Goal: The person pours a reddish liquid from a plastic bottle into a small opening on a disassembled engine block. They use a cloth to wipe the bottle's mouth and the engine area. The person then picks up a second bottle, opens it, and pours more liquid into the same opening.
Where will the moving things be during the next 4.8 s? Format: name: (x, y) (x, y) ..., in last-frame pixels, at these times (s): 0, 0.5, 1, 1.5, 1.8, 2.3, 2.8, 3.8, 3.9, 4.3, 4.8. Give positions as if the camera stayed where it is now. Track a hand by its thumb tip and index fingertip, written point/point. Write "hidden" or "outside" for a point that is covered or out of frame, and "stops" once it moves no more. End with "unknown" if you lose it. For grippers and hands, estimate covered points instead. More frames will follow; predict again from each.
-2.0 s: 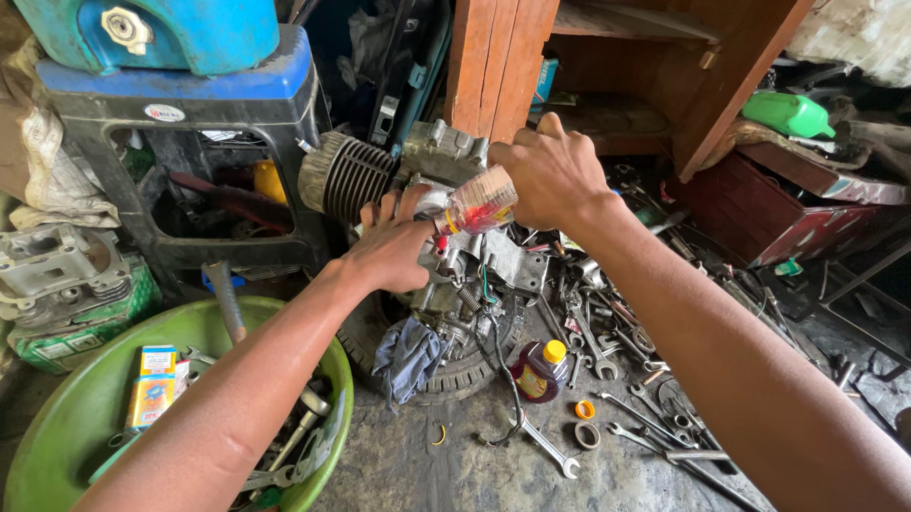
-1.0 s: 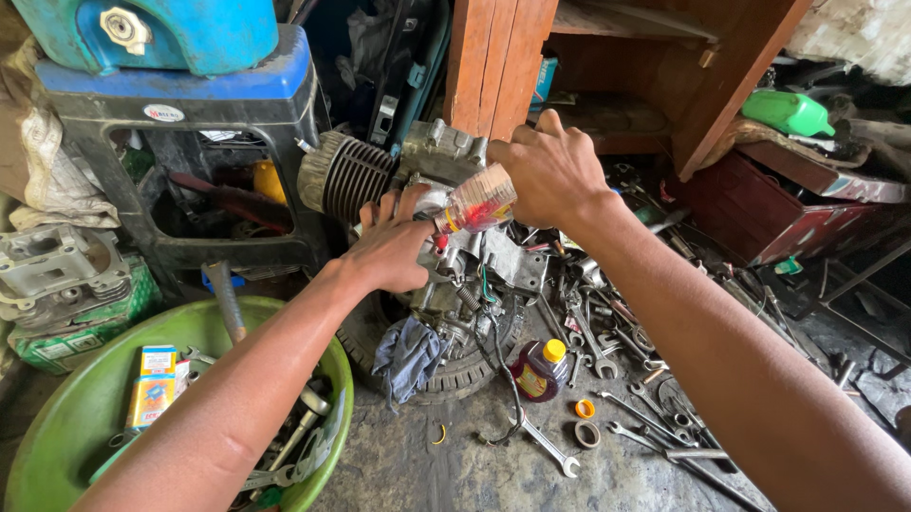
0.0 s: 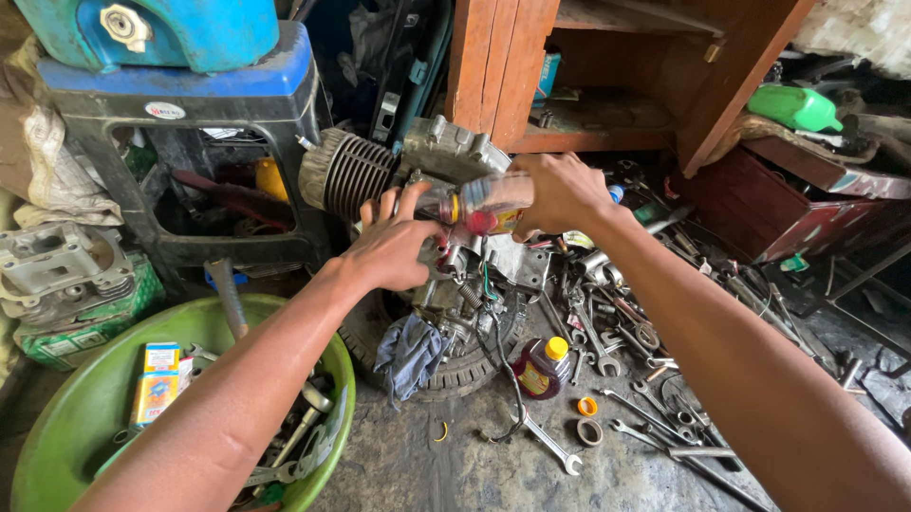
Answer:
clear plastic oil bottle with yellow label: (495, 203) (522, 184) (526, 172) (532, 173) (522, 179) (517, 167) (517, 163) (522, 158) (523, 163) (530, 163) (530, 189)
blue-grey cloth rag: (408, 354) (408, 354) (408, 354) (447, 319) (454, 310) (437, 262) (442, 241) (428, 291) (425, 297) (430, 281) (442, 206)
left hand: (411, 275)/(436, 248) (407, 287)/(439, 257) (427, 336)/(414, 320) (435, 288)/(434, 283) (434, 284)/(430, 281) (439, 253)/(433, 245) (451, 260)/(451, 247) (436, 253)/(457, 225) (434, 258)/(450, 230) (445, 239)/(464, 202) (416, 248)/(420, 230)
right hand: (520, 243)/(514, 179) (525, 221)/(538, 165) (527, 210)/(539, 157) (531, 213)/(536, 144) (525, 217)/(535, 162) (520, 205)/(534, 152) (518, 202)/(537, 144) (522, 199)/(526, 150) (521, 203)/(525, 149) (530, 201)/(543, 139) (540, 226)/(541, 168)

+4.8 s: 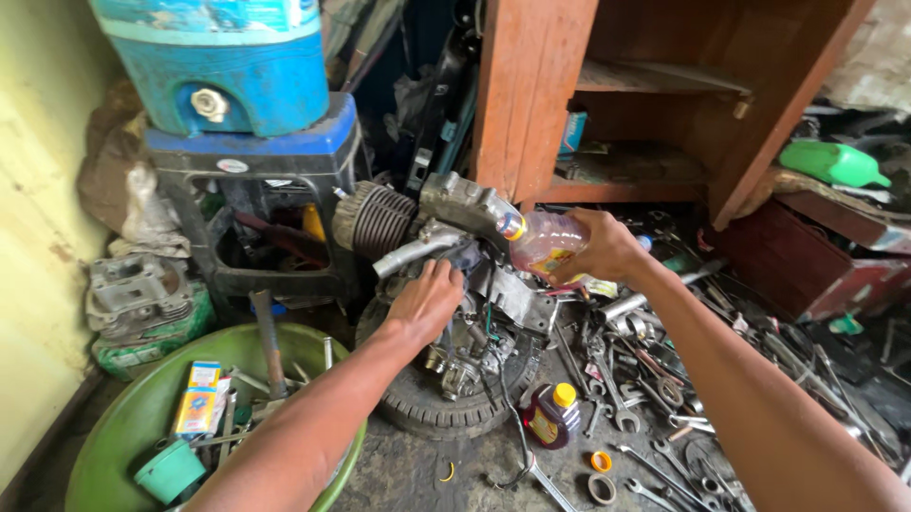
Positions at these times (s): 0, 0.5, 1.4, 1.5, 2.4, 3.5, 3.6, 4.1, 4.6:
clear plastic oil bottle with yellow label: (549, 246) (540, 250) (536, 279) (532, 285) (529, 291) (519, 272) (517, 269) stops
blue-grey cloth rag: (464, 259) (463, 306) (483, 278) (484, 280) (474, 285) (405, 387) stops
left hand: (441, 296)/(446, 280) (447, 313)/(438, 318) (490, 291)/(490, 261) (489, 288)/(499, 260) (490, 287)/(472, 272) (452, 345)/(454, 297) (450, 340)/(455, 291) (455, 333)/(458, 285) (455, 331)/(457, 285)
right hand: (557, 282)/(561, 227) (550, 287)/(557, 230) (545, 316)/(528, 270) (541, 322)/(522, 277) (543, 324)/(510, 283) (544, 303)/(531, 251) (542, 301)/(533, 247) (540, 293)/(532, 241) (541, 290)/(530, 239)

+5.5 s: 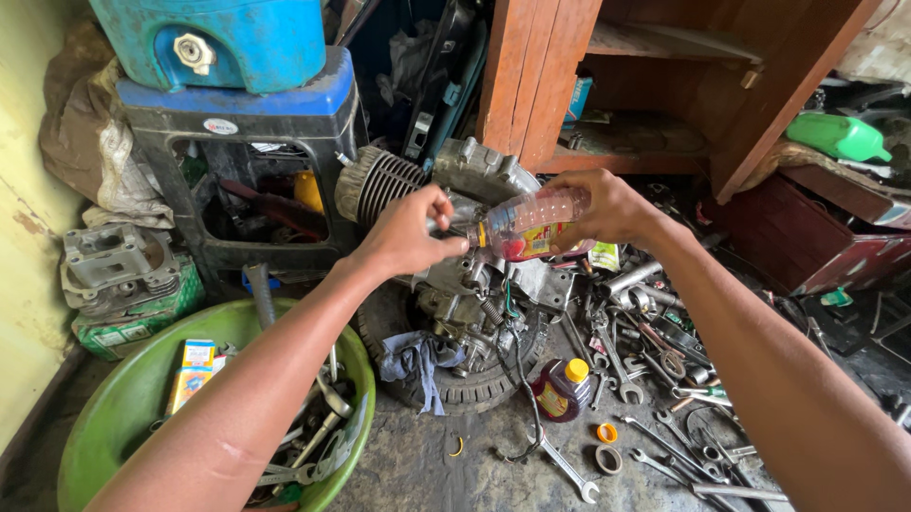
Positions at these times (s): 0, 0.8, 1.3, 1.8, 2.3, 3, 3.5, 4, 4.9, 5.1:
left hand: (461, 250)/(446, 221) (513, 234)/(497, 185) (507, 224)/(489, 185) (502, 230)/(492, 190) (499, 231)/(492, 192) (495, 233)/(488, 196) stops
right hand: (557, 254)/(542, 198) (561, 239)/(550, 195) (552, 220)/(542, 190) stops

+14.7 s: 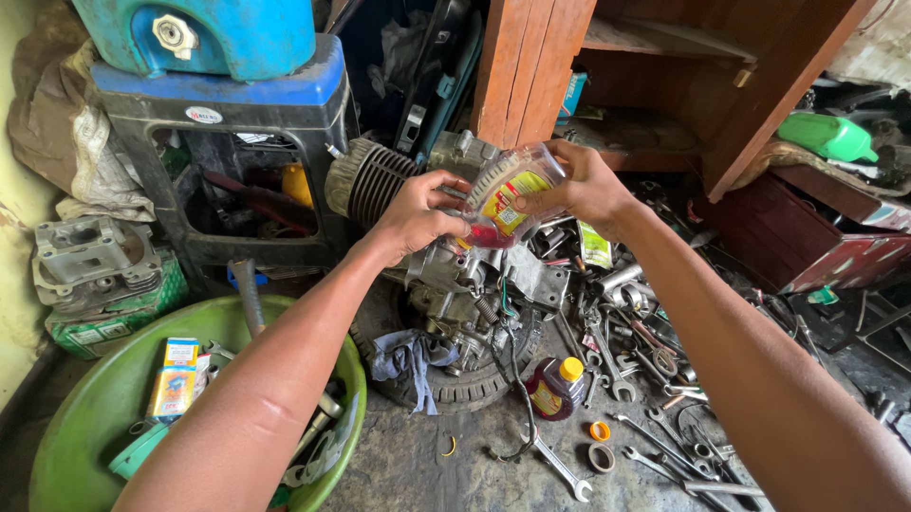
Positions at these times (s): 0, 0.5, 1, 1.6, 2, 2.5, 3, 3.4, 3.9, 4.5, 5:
clear plastic oil bottle with yellow label: (510, 196) (507, 196) (504, 195) (503, 195) (501, 195) (499, 196) (496, 194) (494, 194) (491, 193) (488, 194) (481, 194)
right hand: (521, 207)/(520, 159) (517, 207)/(521, 159) (516, 206)/(518, 157) (511, 207)/(515, 159) (509, 207)/(516, 156) (505, 211)/(510, 155) (499, 210)/(504, 152) (495, 211)/(504, 149) (492, 210)/(504, 142) (487, 214)/(499, 143) (482, 215)/(499, 132)

